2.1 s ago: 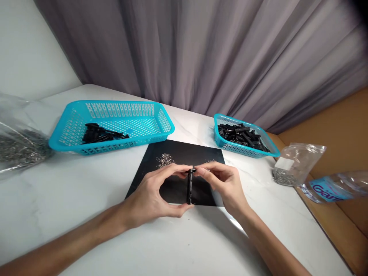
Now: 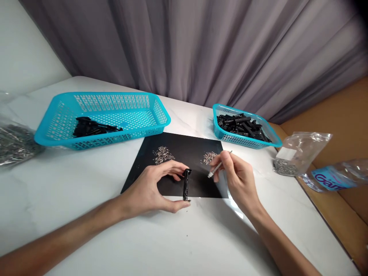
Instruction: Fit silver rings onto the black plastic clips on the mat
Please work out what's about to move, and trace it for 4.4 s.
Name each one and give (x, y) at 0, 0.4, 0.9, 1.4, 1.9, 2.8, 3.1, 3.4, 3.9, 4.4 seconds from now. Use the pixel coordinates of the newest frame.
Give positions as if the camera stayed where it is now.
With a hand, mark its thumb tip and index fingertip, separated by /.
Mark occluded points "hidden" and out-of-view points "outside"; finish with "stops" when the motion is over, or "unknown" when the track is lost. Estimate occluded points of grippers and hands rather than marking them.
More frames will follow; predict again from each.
black plastic clip: (186, 185) (186, 187) (185, 185) (217, 138) hidden hidden hidden hidden hidden hidden
black plastic clip: hidden hidden hidden hidden (95, 127) (167, 161) (171, 165) (174, 165) (173, 164) (171, 162)
thin metal tool with white tip: (219, 165) (198, 170) (213, 171) hidden hidden hidden hidden hidden hidden hidden
left hand: (187, 203)/(188, 172) (187, 204)/(189, 174) (185, 203)/(188, 172) (146, 140)/(144, 132) (111, 135)/(111, 135) (177, 165)/(175, 148) (179, 173)/(180, 153) (184, 181)/(182, 151) (182, 178)/(182, 148) (181, 175)/(181, 149)
right hand: (222, 153)/(212, 167) (205, 162)/(200, 169) (223, 160)/(211, 174) (217, 147)/(221, 153) (211, 152)/(203, 153) (183, 175)/(179, 175) (185, 173)/(184, 174) (186, 172)/(185, 173) (185, 173)/(185, 174) (189, 169)/(189, 173)

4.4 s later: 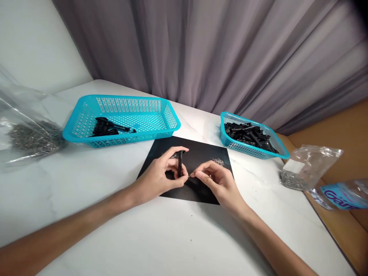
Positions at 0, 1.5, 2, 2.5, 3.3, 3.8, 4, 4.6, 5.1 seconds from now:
black plastic clip: (180, 164) (184, 167) (186, 171) (187, 174) (189, 176) stops
left hand: (189, 178)/(190, 153) (191, 185)/(191, 153) (187, 185)/(193, 155) (186, 187)/(194, 158) (184, 189)/(194, 161) (185, 190)/(195, 160) (186, 189)/(195, 159) stops
right hand: (197, 172)/(197, 176) (201, 175)/(198, 170) (199, 179)/(200, 183) (192, 185)/(191, 189) (197, 192)/(191, 197) (198, 187)/(194, 194) (197, 187)/(193, 193) (196, 187)/(193, 191) (196, 189)/(192, 196)

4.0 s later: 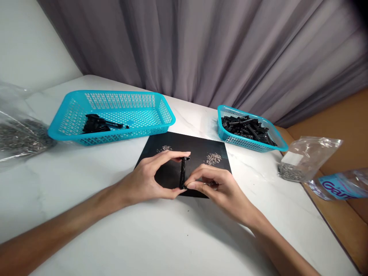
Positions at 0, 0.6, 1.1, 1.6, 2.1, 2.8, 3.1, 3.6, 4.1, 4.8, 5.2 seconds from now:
left hand: (181, 186)/(189, 155) (181, 186)/(189, 155) (179, 184)/(188, 156) (181, 184)/(190, 156) (179, 184)/(191, 159) (182, 185)/(194, 162) (183, 185)/(193, 161) (184, 182)/(190, 155) (182, 186)/(194, 163) (185, 191)/(187, 157) (183, 187)/(187, 157)
right hand: (191, 183)/(187, 190) (190, 183)/(187, 188) (190, 186)/(185, 192) (191, 184)/(187, 190) (200, 186)/(186, 190) (189, 193)/(190, 195) (197, 187)/(189, 195) (190, 189)/(190, 190) (185, 193)/(188, 196) (208, 172)/(203, 184) (202, 178)/(198, 184)

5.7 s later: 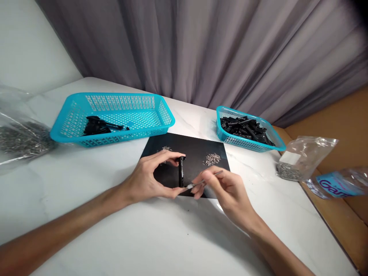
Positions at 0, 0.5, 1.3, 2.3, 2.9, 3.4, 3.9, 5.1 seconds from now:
black plastic clip: (181, 172) (176, 163) (186, 177) (192, 177) (192, 179) (191, 181) (191, 187) (191, 186)
thin metal tool with white tip: (197, 184) hidden hidden hidden (211, 182) hidden hidden (199, 171)
left hand: (180, 185)/(184, 158) (177, 176)/(178, 146) (185, 194)/(190, 162) (194, 194)/(193, 163) (194, 193)/(192, 164) (190, 198)/(191, 167) (187, 199)/(194, 172) (190, 197)/(194, 171)
right hand: (207, 172)/(197, 185) (211, 170)/(203, 158) (203, 167)/(199, 164) (199, 164)/(196, 167) (200, 167)/(192, 164) (199, 167)/(193, 168) (193, 172)/(196, 174) (203, 170)/(196, 175)

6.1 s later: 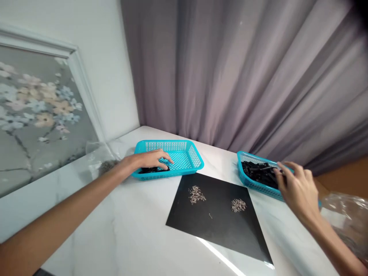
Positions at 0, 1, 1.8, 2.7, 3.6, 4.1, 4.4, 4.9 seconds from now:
black plastic clip: (162, 168) (209, 194) (218, 206) (217, 217) (218, 211) (217, 212) (219, 210) (219, 210)
left hand: (168, 168)/(171, 165) (212, 185)/(207, 189) (219, 199)/(217, 207) (223, 238)/(224, 204) (215, 222)/(223, 197) (214, 223)/(222, 197) (218, 221)/(226, 196) (218, 218)/(228, 197)
right hand: (274, 171)/(269, 167) (226, 208)/(225, 213) (230, 209)/(229, 212) (224, 211)/(224, 215) (222, 225)/(220, 227) (223, 227)/(219, 229) (224, 224)/(221, 226) (225, 225)/(220, 226)

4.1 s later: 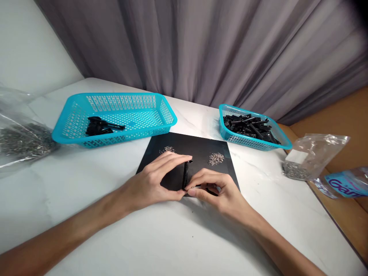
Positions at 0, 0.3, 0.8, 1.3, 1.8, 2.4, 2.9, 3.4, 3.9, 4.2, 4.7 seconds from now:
black plastic clip: (185, 176) (186, 174) (186, 174) (187, 176) (186, 176) (190, 182) (190, 181) (187, 178) (189, 183) stops
left hand: (183, 186)/(191, 159) (186, 184)/(194, 157) (186, 182)/(196, 158) (185, 183)/(195, 160) (184, 183)/(195, 160) (185, 188)/(200, 166) (186, 188)/(197, 163) (186, 186)/(195, 159) (187, 189)/(201, 167) (188, 188)/(204, 168) (189, 189)/(201, 165)
right hand: (189, 190)/(185, 193) (190, 187)/(187, 189) (192, 187)/(186, 190) (195, 190)/(187, 192) (195, 188)/(187, 191) (190, 197)/(189, 198) (195, 195)/(192, 196) (195, 190)/(192, 195) (204, 197)/(195, 202) (204, 202)/(197, 207) (194, 199)/(192, 201)

